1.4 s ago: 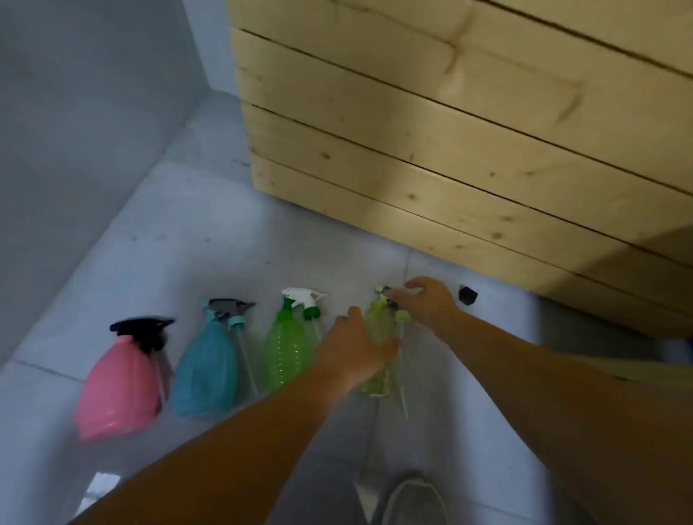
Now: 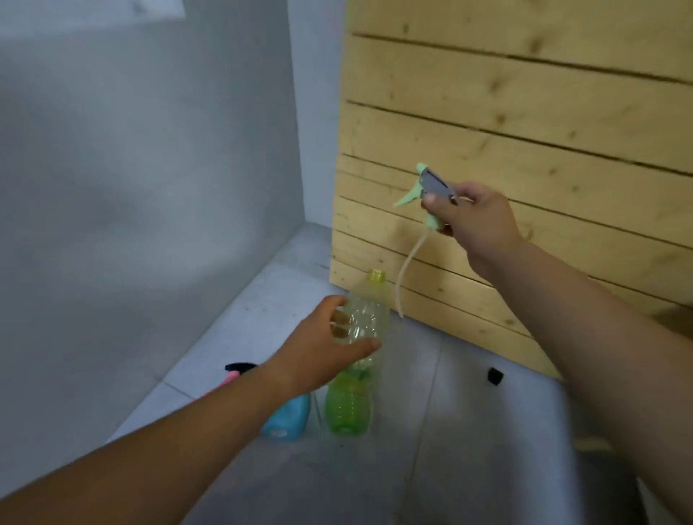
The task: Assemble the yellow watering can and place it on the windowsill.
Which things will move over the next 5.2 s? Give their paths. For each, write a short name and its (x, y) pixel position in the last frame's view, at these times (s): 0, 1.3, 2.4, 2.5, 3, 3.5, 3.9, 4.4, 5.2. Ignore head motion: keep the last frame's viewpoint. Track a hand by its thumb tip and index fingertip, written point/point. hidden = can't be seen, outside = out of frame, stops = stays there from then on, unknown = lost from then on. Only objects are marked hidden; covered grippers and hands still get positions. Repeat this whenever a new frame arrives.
translucent yellow bottle: (366, 322) (226, 361) (215, 375) (214, 375) (208, 367) (215, 369) (214, 363) (209, 348) (156, 233)
pale green and grey spray head: (432, 189) (271, 171) (266, 185) (262, 183) (256, 171) (265, 184) (269, 174) (236, 138) (83, 17)
left hand: (381, 343)/(357, 301) (250, 400)/(235, 305) (223, 388)/(242, 304) (227, 384)/(243, 296) (220, 378)/(231, 277) (235, 375)/(240, 278) (235, 366)/(238, 272) (225, 350)/(231, 253) (134, 204)/(128, 152)
right hand: (422, 196)/(431, 195) (271, 195)/(278, 183) (239, 234)/(253, 202) (227, 222)/(243, 199) (241, 220)/(231, 183) (232, 226)/(238, 199) (239, 216)/(240, 198) (242, 197)/(232, 189) (169, 223)/(182, 176)

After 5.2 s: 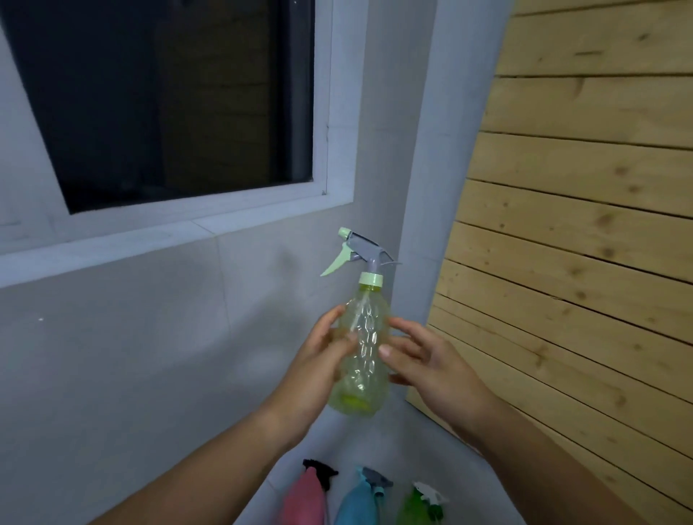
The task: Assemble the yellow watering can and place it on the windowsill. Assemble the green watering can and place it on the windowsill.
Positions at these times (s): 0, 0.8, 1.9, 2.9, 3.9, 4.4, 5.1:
translucent yellow bottle: (363, 352) (297, 162) (291, 173) stops
pale green and grey spray head: (362, 251) (285, 87) (281, 112) hidden hidden hidden (288, 118)
ribbed green bottle: (415, 511) (415, 511) (415, 511) (415, 511) outside (429, 501) (395, 443)
white and green spray head: (430, 497) (430, 497) (430, 497) (430, 497) (428, 487) (440, 458) (492, 294)
left hand: (357, 335)/(356, 305) (296, 162)/(290, 151) (288, 173)/(267, 156) (396, 411)/(384, 401) outside/(409, 508) (443, 510)/(423, 475) (404, 465)/(393, 413)
right hand: (379, 350)/(379, 321) (305, 160)/(305, 152) (299, 175)/(308, 160) (428, 404)/(431, 401) (421, 492)/(434, 494) (436, 466)/(444, 466) (489, 305)/(490, 301)

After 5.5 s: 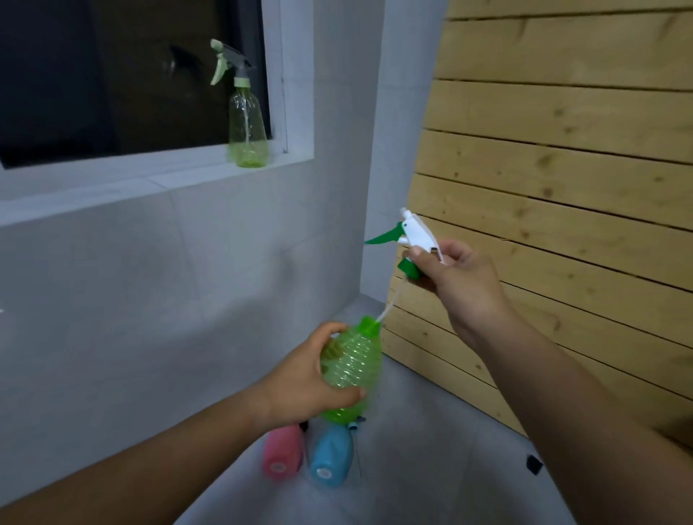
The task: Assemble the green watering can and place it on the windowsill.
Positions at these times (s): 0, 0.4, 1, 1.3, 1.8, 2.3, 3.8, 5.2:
ribbed green bottle: (351, 371) (355, 373) (347, 375) (344, 376) (348, 363) (343, 359) (350, 353) (192, 128)
white and green spray head: (416, 236) (388, 278) (382, 288) (386, 285) (388, 281) (382, 279) (367, 267) (170, 52)
left hand: (362, 393)/(358, 338) (364, 390)/(367, 336) (356, 382)/(370, 334) (348, 378)/(369, 342) (363, 365)/(374, 320) (358, 363)/(368, 317) (368, 363)/(360, 330) (198, 128)/(190, 115)
right hand: (412, 250)/(419, 246) (384, 298)/(386, 287) (379, 323)/(370, 297) (382, 321)/(370, 293) (369, 297)/(374, 292) (372, 307)/(365, 287) (367, 296)/(357, 298) (207, 124)/(212, 115)

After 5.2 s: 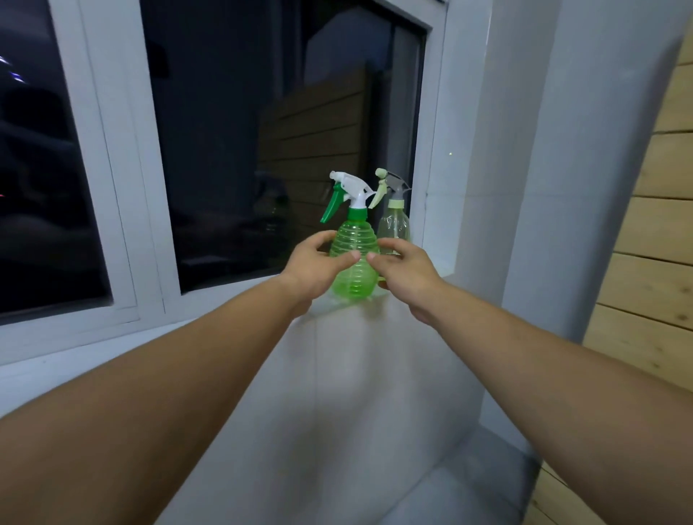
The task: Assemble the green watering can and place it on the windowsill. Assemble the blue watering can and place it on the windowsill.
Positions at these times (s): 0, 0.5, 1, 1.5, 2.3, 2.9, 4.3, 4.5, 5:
white and green spray head: (350, 189) (345, 200) (337, 203) stops
blue and grey spray head: outside outside outside outside outside outside (629, 488) outside outside
left hand: (359, 259)/(350, 243) (355, 259)/(337, 250) (343, 261)/(338, 258) (343, 262)/(315, 253) outside outside outside outside outside
right hand: (369, 254)/(372, 242) (360, 259)/(365, 248) (351, 263)/(358, 251) (377, 277)/(387, 265) outside outside (620, 495)/(636, 492) outside outside

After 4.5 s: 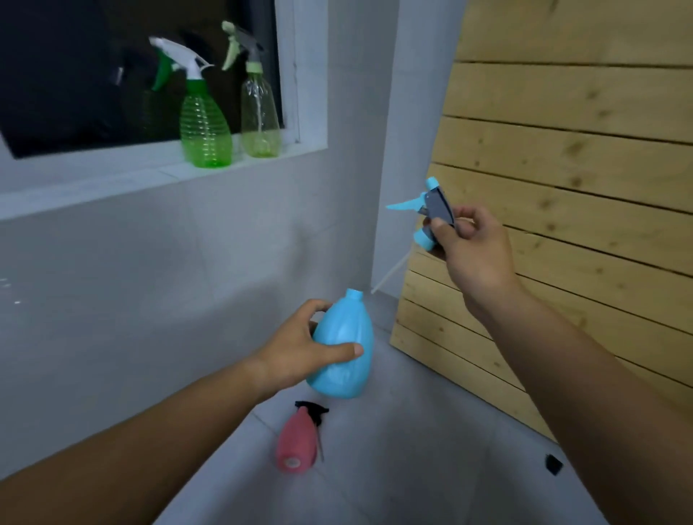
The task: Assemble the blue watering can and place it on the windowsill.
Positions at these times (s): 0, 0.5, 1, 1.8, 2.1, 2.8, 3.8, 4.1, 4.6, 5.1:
blue bottle: (342, 346) (337, 351) (351, 355) (344, 359) (346, 358) (355, 354) (359, 354) (353, 357) (352, 351) (352, 346)
blue and grey spray head: (434, 210) (455, 196) (403, 239) (392, 261) (396, 259) (385, 262) (379, 262) (378, 257) (380, 252) (376, 249)
left hand: (361, 353)/(342, 311) (357, 366)/(340, 306) (373, 368)/(359, 310) (358, 350)/(364, 310) (356, 338)/(370, 315) (386, 352)/(362, 305) (380, 340)/(365, 318) (365, 337)/(369, 327) (364, 321)/(372, 320) (375, 331)/(363, 312)
right hand: (434, 218)/(443, 213) (458, 212)/(462, 201) (406, 253)/(407, 245) (385, 301)/(373, 273) (388, 301)/(375, 272) (375, 285)/(369, 283) (371, 284)/(368, 284) (376, 280)/(364, 282) (380, 277)/(368, 272) (376, 275)/(368, 269)

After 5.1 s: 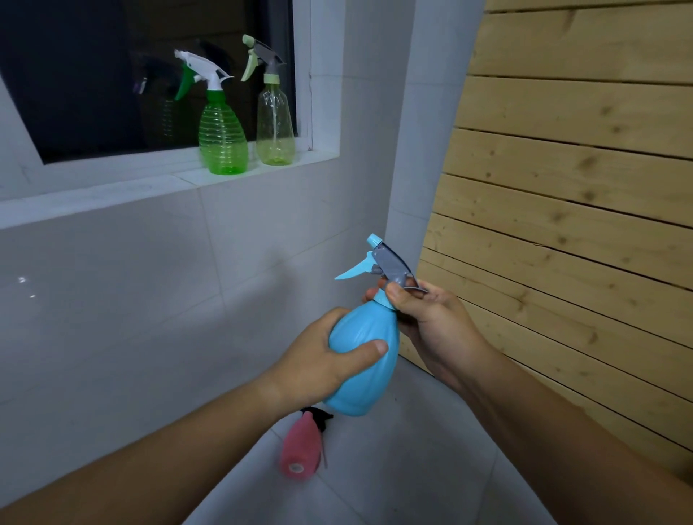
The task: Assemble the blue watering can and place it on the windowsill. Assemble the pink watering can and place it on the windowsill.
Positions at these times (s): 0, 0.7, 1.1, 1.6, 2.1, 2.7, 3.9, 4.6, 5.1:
blue bottle: (362, 355) (267, 226) (158, 145) (136, 140) (142, 138) (135, 133) (135, 133) hidden hidden
blue and grey spray head: (388, 262) (251, 123) (127, 45) (100, 53) (109, 54) (105, 52) (105, 52) hidden hidden
left hand: (384, 341)/(372, 322) (258, 217)/(256, 211) (152, 134)/(152, 133) (129, 130)/(129, 128) (136, 127)/(136, 126) (137, 139)/(89, 135) (190, 178)/(167, 173) (308, 413)/(285, 411) (312, 428)/(292, 433)
right hand: (386, 286)/(379, 280) (281, 231)/(289, 194) (175, 149)/(191, 122) (153, 143)/(165, 126) (160, 144)/(173, 125) (201, 159)/(218, 143) (241, 201)/(246, 192) (328, 396)/(335, 395) (317, 409)/(328, 404)

